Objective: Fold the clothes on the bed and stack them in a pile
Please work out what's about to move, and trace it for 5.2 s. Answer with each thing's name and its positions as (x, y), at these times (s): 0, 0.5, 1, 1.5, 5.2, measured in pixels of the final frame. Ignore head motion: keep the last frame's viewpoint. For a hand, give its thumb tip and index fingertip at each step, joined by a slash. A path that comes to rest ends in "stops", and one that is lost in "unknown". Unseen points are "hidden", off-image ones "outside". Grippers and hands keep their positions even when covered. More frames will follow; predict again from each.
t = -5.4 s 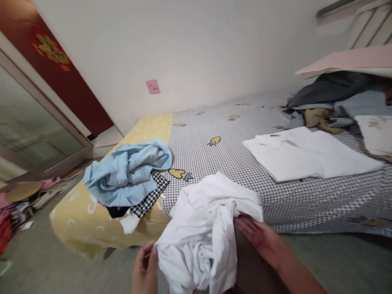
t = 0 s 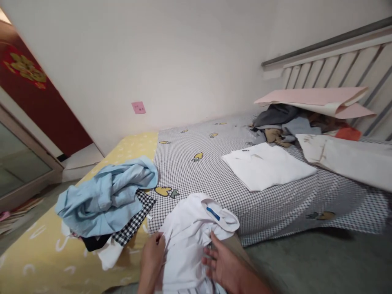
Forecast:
white long-sleeved shirt with blue label: (190, 241) (175, 245) (181, 248) (153, 166) (184, 201)
left hand: (163, 234)/(164, 233) (120, 244)/(116, 239) (144, 268)/(150, 261) unknown
right hand: (211, 231)/(209, 244) (233, 198)/(235, 198) (203, 223)/(210, 227) (254, 54)/(261, 65) (227, 220)/(226, 219)

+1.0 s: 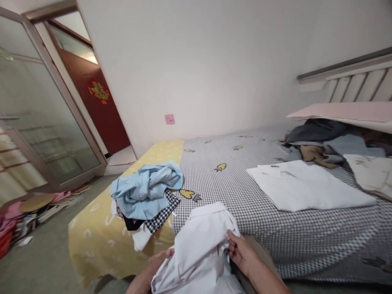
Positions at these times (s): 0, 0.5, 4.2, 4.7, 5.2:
white long-sleeved shirt with blue label: (201, 249) (187, 167) (205, 206) (214, 200) (214, 200)
left hand: (173, 250)/(177, 248) (24, 112)/(37, 121) unknown
right hand: (224, 229)/(231, 235) (283, 83)/(289, 90) (250, 233)/(249, 233) unknown

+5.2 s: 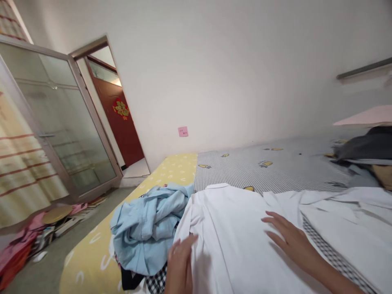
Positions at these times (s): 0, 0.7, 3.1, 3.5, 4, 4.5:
white long-sleeved shirt with blue label: (239, 241) (238, 235) (240, 231) (235, 230) (231, 232) (236, 235)
light blue shirt: (150, 225) (147, 205) (161, 194) stops
left hand: (188, 258)/(199, 241) (174, 211)/(172, 200) (194, 208)/(197, 205) (192, 205)/(192, 201) (203, 197)/(201, 196) (207, 195)/(210, 186)
right hand: (271, 234)/(264, 227) (269, 244)/(263, 226) unknown

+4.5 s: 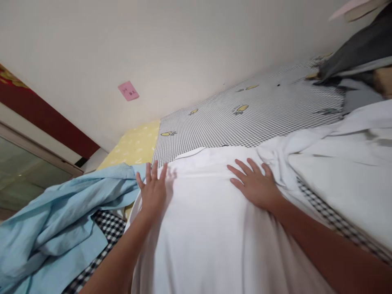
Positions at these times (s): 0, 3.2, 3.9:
white long-sleeved shirt with blue label: (208, 220) (212, 238) (217, 248)
right hand: (233, 178)/(228, 167) (237, 241)/(228, 217) (237, 241)/(228, 217)

